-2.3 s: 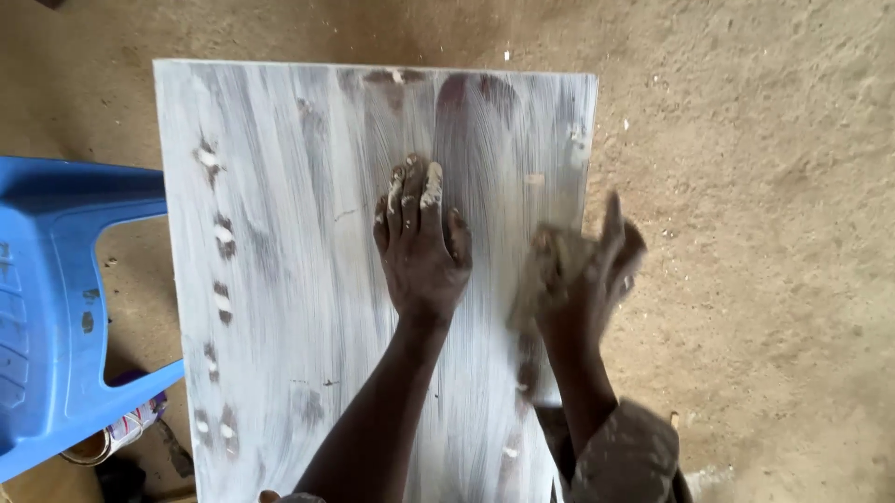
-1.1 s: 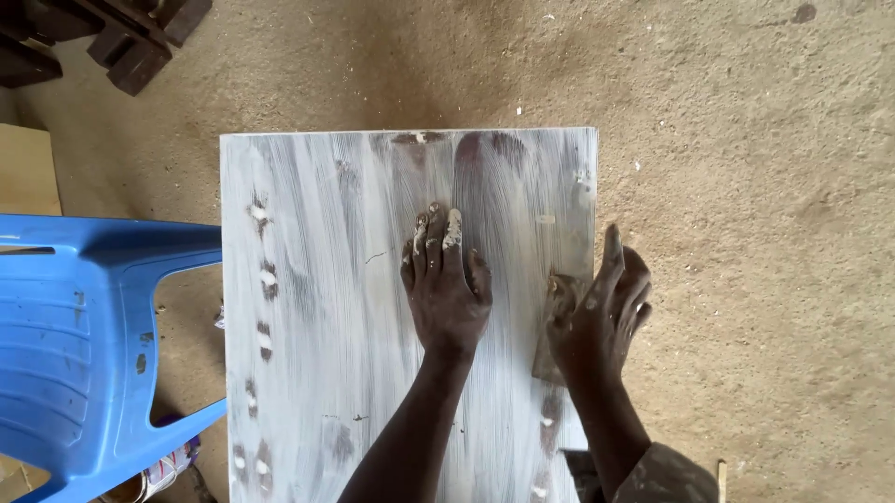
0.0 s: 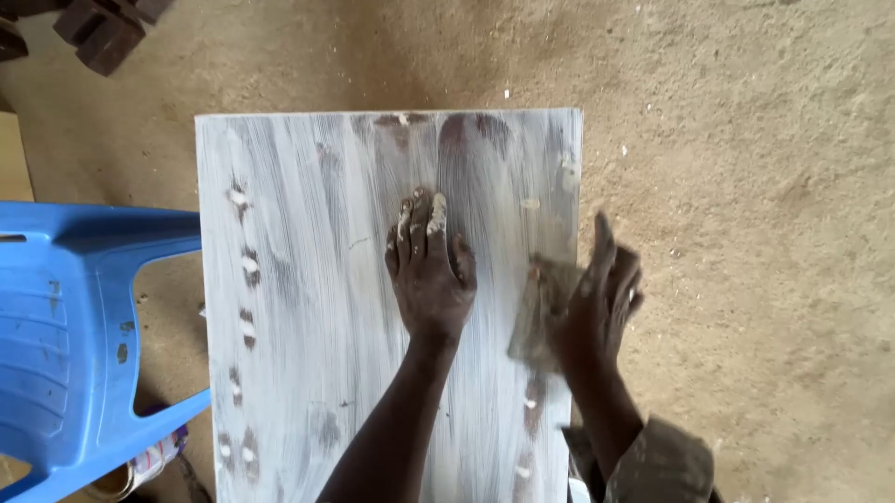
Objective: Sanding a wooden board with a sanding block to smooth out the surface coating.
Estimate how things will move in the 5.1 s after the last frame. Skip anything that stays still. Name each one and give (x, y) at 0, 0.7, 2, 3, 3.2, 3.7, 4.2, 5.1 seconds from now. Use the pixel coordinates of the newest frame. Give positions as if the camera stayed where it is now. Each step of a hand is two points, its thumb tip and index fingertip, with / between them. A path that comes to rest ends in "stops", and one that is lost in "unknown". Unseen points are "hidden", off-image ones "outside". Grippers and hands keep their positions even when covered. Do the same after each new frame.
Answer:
flat brown sanding pad: (547, 314) (547, 321) (543, 331) (541, 321) (535, 295) (545, 322) (569, 352) (512, 330)
left hand: (460, 233)/(448, 218) (460, 231)/(449, 226) (455, 233)/(442, 214) (458, 227)/(447, 217) (460, 233)/(448, 223) (460, 234)/(448, 211) (480, 285)/(466, 258) (509, 283)/(486, 241)
right hand: (545, 269)/(599, 220) (555, 268)/(590, 217) (538, 268)/(577, 225) (542, 268)/(584, 229) (536, 250)/(581, 206) (545, 269)/(583, 223) (610, 303)/(614, 296) (502, 420)/(500, 413)

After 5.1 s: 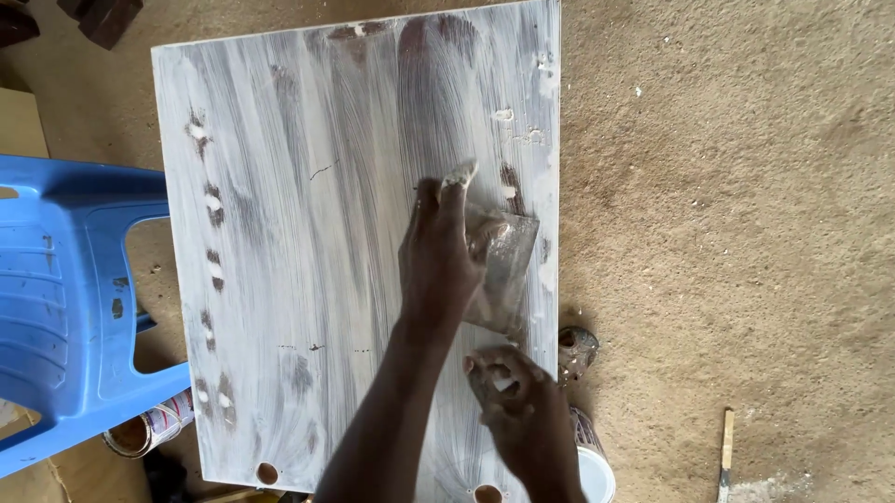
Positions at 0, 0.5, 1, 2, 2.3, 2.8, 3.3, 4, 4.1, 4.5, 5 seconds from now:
flat brown sanding pad: (496, 272) (495, 256) (511, 263) (506, 256) (504, 246) (478, 246) (461, 246) (464, 232) (460, 226) (466, 245) (463, 218)
left hand: (494, 222)/(466, 172) (561, 275)/(527, 206) (568, 275)/(541, 219) (571, 275)/(535, 208) (568, 284)/(558, 243) (549, 253)/(537, 251) (533, 258)/(527, 206) (521, 238)/(521, 204) (521, 235)/(523, 215) (532, 251)/(522, 248) (533, 230)/(521, 231)
right hand: (484, 370)/(483, 363) (621, 249)/(546, 236) (594, 280)/(567, 255) (584, 266)/(581, 245) (592, 273)/(574, 255) (575, 274)/(587, 258) (578, 145)/(564, 147) (575, 166)/(569, 161) (573, 169)/(567, 163) (581, 153)/(572, 150) (579, 156)/(561, 163)

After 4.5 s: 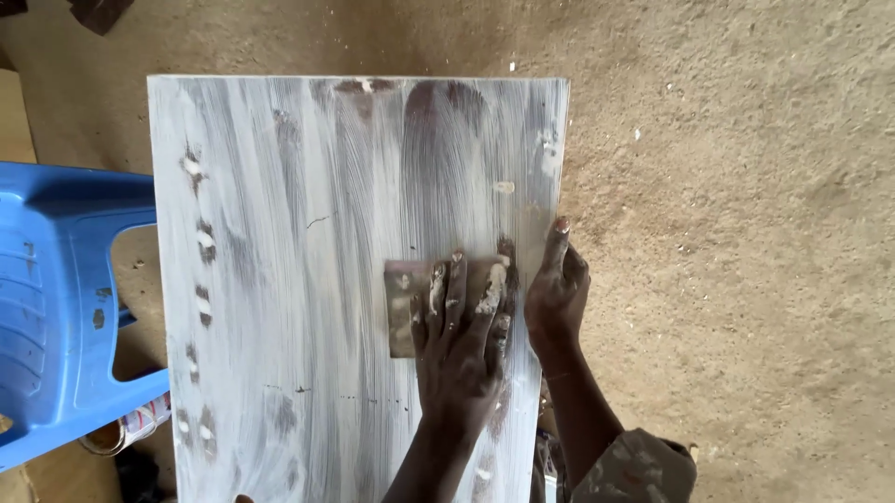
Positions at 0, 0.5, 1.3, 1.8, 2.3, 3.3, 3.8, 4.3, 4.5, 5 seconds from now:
flat brown sanding pad: (443, 309) (442, 283) (452, 278) (438, 184) (419, 184) (427, 266) (440, 208) (449, 202) (453, 188) (450, 184)
left hand: (506, 322)/(498, 312) (508, 304)/(497, 297) (497, 284)/(491, 238) (503, 191)/(444, 144) (470, 172)/(443, 162) (484, 293)/(478, 275) (506, 227)/(506, 202) (531, 192)/(519, 215) (524, 187)/(516, 190) (517, 169)/(511, 174)
right hand: (558, 236)/(551, 222) (555, 243)/(540, 236) (565, 207)/(562, 198) (558, 188)/(535, 207) (564, 185)/(537, 204) (565, 246)/(576, 201) (565, 228)/(570, 195) (579, 195)/(544, 208) stops

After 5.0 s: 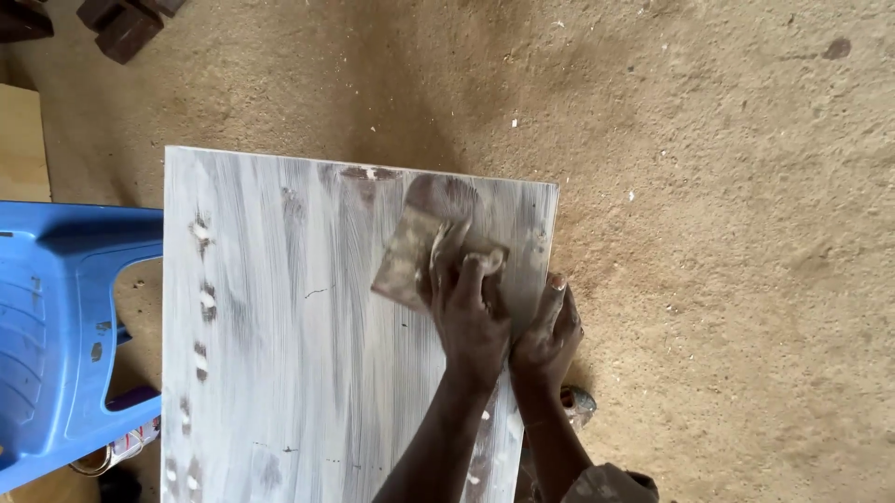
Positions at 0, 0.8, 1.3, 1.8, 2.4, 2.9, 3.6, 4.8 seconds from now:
flat brown sanding pad: (438, 268) (447, 266) (441, 298) (438, 300) (455, 249) (454, 344) (445, 318) (437, 339)
left hand: (502, 260)/(496, 264) (512, 267)/(506, 276) (493, 295)/(494, 297) (500, 292)/(492, 292) (509, 289)/(508, 277) (517, 361)/(522, 338) (502, 321)/(498, 304) (493, 344)/(485, 340)
right hand: (557, 286)/(526, 285) (560, 296)/(544, 279) (555, 315)/(527, 306) (550, 298)/(539, 278) (559, 299)/(551, 282) (565, 305)/(570, 281) (562, 317)/(570, 281) (562, 322)/(572, 292)

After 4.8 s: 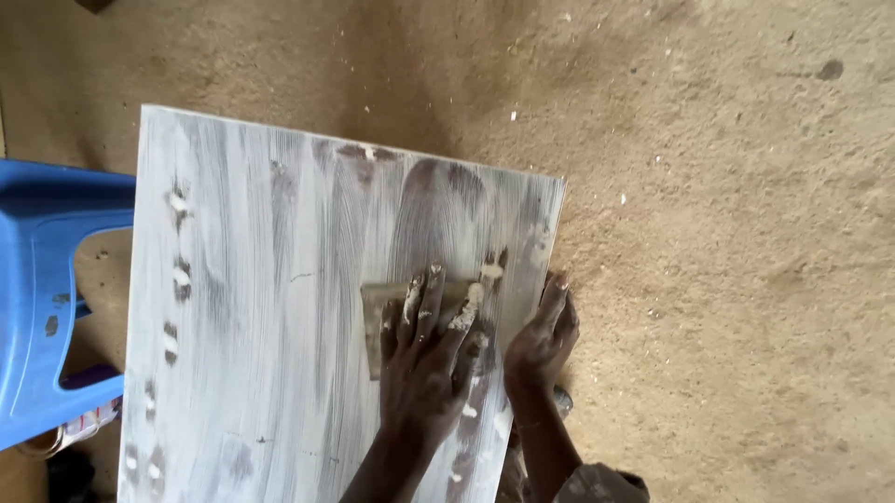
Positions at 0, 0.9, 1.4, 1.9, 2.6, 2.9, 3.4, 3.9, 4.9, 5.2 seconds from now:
flat brown sanding pad: (421, 330) (447, 317) (445, 274) (292, 282) (450, 281) (443, 292) (449, 259) (432, 261) (463, 271) (473, 201)
left hand: (479, 337)/(470, 332) (506, 325)/(500, 321) (501, 285)/(490, 283) (313, 276)/(309, 272) (488, 338)/(483, 311) (502, 322)/(490, 305) (493, 286)/(485, 262) (488, 251)/(474, 257) (504, 275)/(501, 282) (511, 209)/(510, 209)
right hand: (548, 317)/(560, 287) (561, 317)/(571, 274) (540, 315)/(555, 286) (550, 289)/(551, 266) (563, 289)/(563, 271) (546, 304)/(557, 271) (561, 291)/(533, 286) (544, 290)/(566, 260) (563, 300)/(555, 280) (555, 293)/(565, 271)

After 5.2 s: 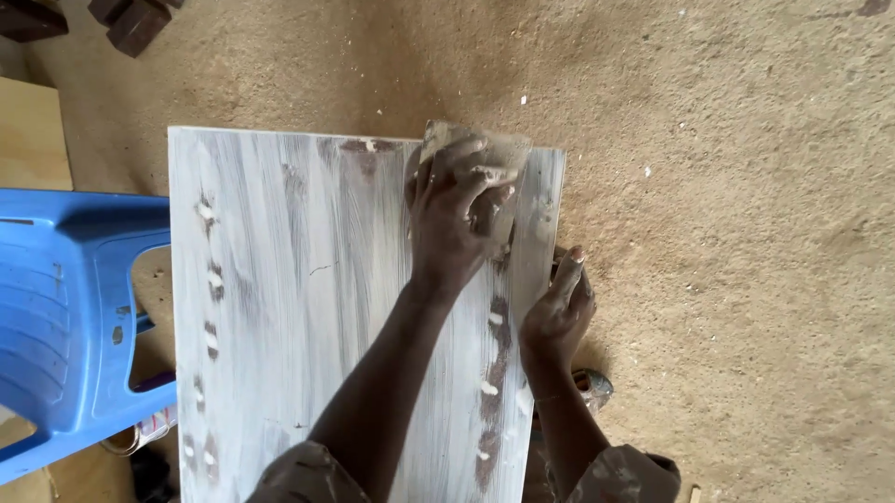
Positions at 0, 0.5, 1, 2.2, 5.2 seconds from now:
flat brown sanding pad: (468, 182) (451, 270) (477, 278) (333, 196) (452, 428)
left hand: (507, 186)/(506, 186) (497, 297)/(498, 264) (519, 324)/(518, 297) (396, 230)/(374, 197) (493, 443)/(488, 408)
right hand: (562, 271)/(573, 250) (559, 276)/(567, 246) (569, 281)/(581, 245) (419, 187)/(441, 123) unknown

